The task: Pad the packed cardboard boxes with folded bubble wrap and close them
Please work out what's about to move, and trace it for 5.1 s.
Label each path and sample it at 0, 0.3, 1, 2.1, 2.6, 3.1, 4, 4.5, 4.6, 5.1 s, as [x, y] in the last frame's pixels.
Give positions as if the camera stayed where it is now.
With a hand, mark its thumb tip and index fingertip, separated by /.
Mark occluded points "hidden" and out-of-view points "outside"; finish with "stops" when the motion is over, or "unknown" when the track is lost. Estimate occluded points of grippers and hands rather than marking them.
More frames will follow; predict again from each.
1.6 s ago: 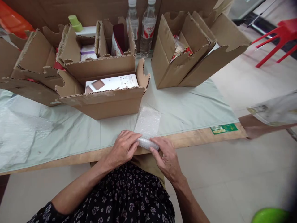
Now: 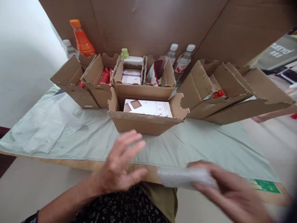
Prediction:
bubble wrap piece: [186, 178] [160, 151] [123, 113] [142, 146] [142, 146] [142, 146] hidden hidden hidden hidden
cardboard box with white carton: [146, 115] [146, 115] [146, 115] [177, 143] [178, 123] [198, 116] [189, 84] stops
cardboard box with snack pouches: [159, 73] [159, 73] [159, 73] [159, 73] [159, 73] [159, 73] [159, 73] [156, 81] [156, 84] [157, 120]
left hand: [144, 165]/[148, 141] [119, 117]/[118, 107] [119, 119]/[108, 103] [141, 178]/[136, 152] [167, 190]/[175, 162] [182, 181]/[192, 155] [158, 159]/[168, 153] [145, 159]/[153, 154] [142, 158]/[149, 151] [120, 158]/[118, 146]

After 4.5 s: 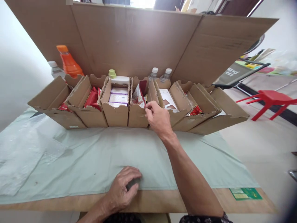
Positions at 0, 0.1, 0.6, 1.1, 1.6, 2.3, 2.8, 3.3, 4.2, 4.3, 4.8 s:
cardboard box with snack pouches: [140, 102] [140, 106] [142, 145] [137, 137] [124, 159] [178, 129] stops
bubble wrap piece: hidden hidden hidden hidden hidden hidden [33, 147] [37, 179] [125, 189] [128, 184] [143, 178]
left hand: [135, 183]/[143, 177] [133, 183]/[139, 174] [108, 187]/[105, 171] [122, 202]/[127, 191] [110, 207]/[103, 190] [139, 165]/[138, 147] [60, 147]/[41, 140] [5, 193]/[26, 180] [110, 193]/[108, 193] [110, 184]/[113, 178] [122, 186]/[130, 184]
right hand: [146, 110]/[143, 106] [149, 117]/[146, 119] [179, 219]/[167, 221] [156, 125]/[148, 125] [160, 145]/[152, 147] [187, 167]/[189, 160] unknown

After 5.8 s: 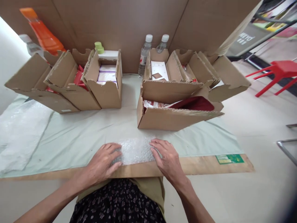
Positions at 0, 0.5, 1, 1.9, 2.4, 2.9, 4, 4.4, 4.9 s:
bubble wrap piece: [135, 151] [131, 155] [108, 151] [112, 149] [116, 148] [116, 145] [141, 147] [121, 154] [123, 144]
left hand: [119, 161]/[122, 157] [114, 145]/[113, 149] [94, 152]/[90, 146] [100, 159]/[103, 151] [101, 170]/[106, 160] [100, 153]/[100, 145] [141, 173]/[131, 135] [118, 151]/[119, 149] [102, 163]/[101, 147]
right hand: [152, 146]/[148, 144] [156, 144]/[153, 144] [128, 138]/[123, 129] [119, 162]/[117, 152] [116, 162]/[111, 159] [118, 152]/[115, 146] [155, 141]/[149, 143] [134, 147]/[130, 137] [125, 154]/[123, 148]

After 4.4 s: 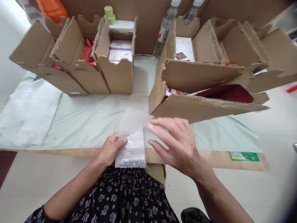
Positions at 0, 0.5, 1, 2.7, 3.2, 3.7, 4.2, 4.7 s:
cardboard box with snack pouches: [204, 94] [204, 94] [204, 94] [204, 94] [204, 94] [204, 94] [145, 115] [138, 99]
bubble wrap piece: [131, 141] [133, 131] [134, 131] [200, 102] [195, 108] [158, 54] stops
left hand: [131, 138]/[129, 136] [114, 148]/[113, 134] [123, 144]/[131, 141] [136, 142]/[141, 140] [137, 141]/[141, 139] [156, 127]/[153, 105] [119, 158]/[118, 144] [130, 156]/[133, 142]
right hand: [150, 137]/[147, 126] [135, 141]/[133, 136] [136, 145]/[133, 143] [279, 52]/[261, 89] [232, 84]/[211, 109] [252, 110]/[251, 103] [178, 113]/[176, 106] [165, 93]/[166, 78]

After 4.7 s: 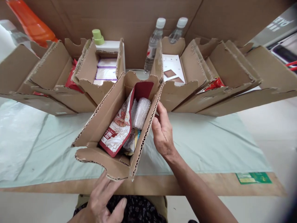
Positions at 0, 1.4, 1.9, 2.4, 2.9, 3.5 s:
cardboard box with white carton: [176, 77] [184, 79] [177, 76] stops
cardboard box with snack pouches: [123, 126] [134, 120] [143, 80] [136, 72] stops
cardboard box with purple-white packs: [102, 73] [102, 73] [102, 73] [102, 73] [102, 73] [99, 109]
left hand: [118, 192]/[122, 174] [132, 181]/[137, 169] [145, 129]/[150, 117] [132, 127]/[131, 114] [126, 133]/[127, 118] [82, 162]/[84, 153]
right hand: [152, 118]/[153, 99] [182, 96]/[181, 95] [182, 112]/[183, 106] [164, 117]/[162, 112] [138, 109]/[133, 99] [123, 151]/[111, 148]

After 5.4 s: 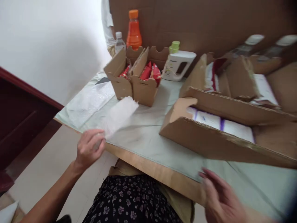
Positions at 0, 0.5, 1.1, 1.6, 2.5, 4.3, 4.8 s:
long bubble wrap sheet: [117, 118] [167, 167] [179, 169] [176, 168] [182, 189] [265, 132] [216, 128]
left hand: [103, 138]/[104, 139] [146, 170]/[151, 174] [163, 178]/[169, 175] [156, 173]/[163, 170] [151, 155]/[153, 154] [204, 91]/[195, 103] [187, 112]/[179, 110]

